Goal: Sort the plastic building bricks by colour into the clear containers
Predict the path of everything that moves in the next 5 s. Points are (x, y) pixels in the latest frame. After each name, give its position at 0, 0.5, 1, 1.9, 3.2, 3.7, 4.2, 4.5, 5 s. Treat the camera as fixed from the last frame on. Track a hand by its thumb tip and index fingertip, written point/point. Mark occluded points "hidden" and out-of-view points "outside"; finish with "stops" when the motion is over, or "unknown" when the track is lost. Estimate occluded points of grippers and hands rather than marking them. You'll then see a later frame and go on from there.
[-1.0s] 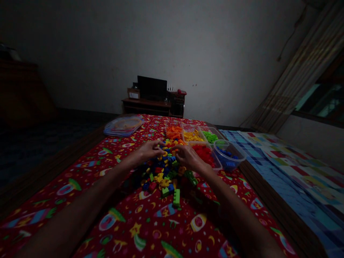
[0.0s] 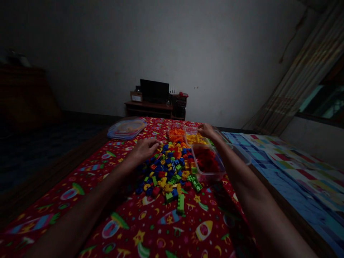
left hand: (159, 145)/(161, 147) (156, 154)/(158, 153) (160, 155)/(159, 158) (161, 147)/(159, 151) (168, 147)/(165, 149) (171, 151)/(170, 146) (149, 142)/(148, 141) (144, 152)/(143, 152) (154, 162)/(157, 155)
right hand: (199, 131)/(197, 132) (172, 156)/(165, 154) (178, 158)/(171, 157) (181, 150)/(175, 147) (174, 145)/(169, 140) (166, 161)/(156, 148) (205, 149)/(200, 146) (206, 140)/(203, 138) (172, 162)/(165, 158)

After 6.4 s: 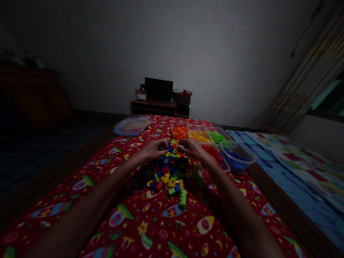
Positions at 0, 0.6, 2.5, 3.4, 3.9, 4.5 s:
left hand: (167, 152)/(168, 150) (165, 150)/(166, 144) (166, 141)/(165, 140) (177, 172)/(182, 157) (169, 136)/(170, 136) (164, 155)/(167, 153)
right hand: (175, 146)/(180, 151) (175, 151)/(173, 148) (241, 132)/(240, 134) (201, 132)/(199, 136) (187, 144)/(183, 146) (176, 155)/(174, 148)

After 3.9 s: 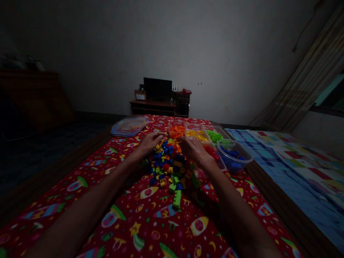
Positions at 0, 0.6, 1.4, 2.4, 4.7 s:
left hand: (164, 136)/(166, 136) (160, 155)/(164, 153) (164, 155)/(165, 153) (167, 141)/(167, 130) (154, 146)/(154, 145)
right hand: (182, 143)/(179, 146) (171, 155)/(169, 148) (171, 158)/(170, 151) (179, 136)/(179, 142) unknown

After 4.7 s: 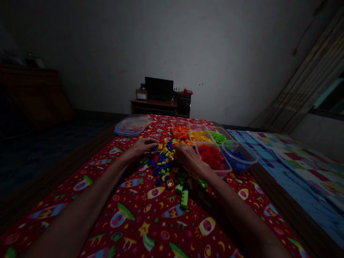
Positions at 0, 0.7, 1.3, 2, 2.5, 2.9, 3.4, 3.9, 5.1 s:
small blue brick: hidden (173, 150) (211, 135) hidden hidden hidden hidden hidden hidden
bunch of yellow bricks: hidden hidden hidden hidden hidden hidden hidden (175, 143) (188, 139)
left hand: (160, 145)/(159, 145) (175, 147)/(173, 147) (172, 147)/(171, 147) (169, 151)/(171, 148) (169, 157)/(169, 157) (172, 160)/(178, 159) (167, 153)/(169, 151) (171, 144)/(172, 139) (164, 139)/(166, 127)

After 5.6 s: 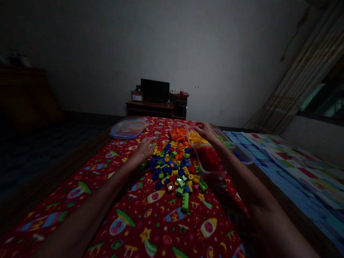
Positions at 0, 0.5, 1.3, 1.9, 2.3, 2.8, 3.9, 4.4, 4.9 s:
green brick: hidden hidden hidden hidden hidden hidden (180, 149) (187, 144) hidden
right hand: (193, 129)/(193, 127) (198, 208)/(192, 186) (177, 170)/(168, 157) (188, 147)/(182, 143) (180, 158)/(173, 151) (180, 152)/(177, 151) (177, 153)/(173, 146) (185, 145)/(182, 142) unknown

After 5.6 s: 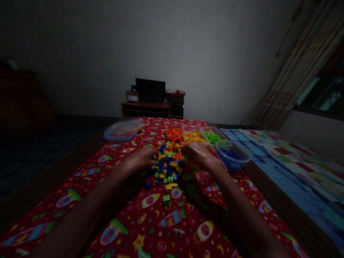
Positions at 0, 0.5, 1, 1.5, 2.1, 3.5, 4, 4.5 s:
lime green brick: hidden hidden hidden hidden (183, 158) (179, 148) hidden hidden
left hand: (154, 161)/(158, 159) (158, 157)/(162, 155) (170, 159)/(174, 160) (164, 158)/(168, 158) (170, 150)/(169, 146) (173, 142)/(171, 139) (167, 142)/(167, 143) (202, 196)/(206, 195)
right hand: (185, 153)/(183, 156) (187, 155)/(186, 159) (186, 170)/(180, 168) unknown

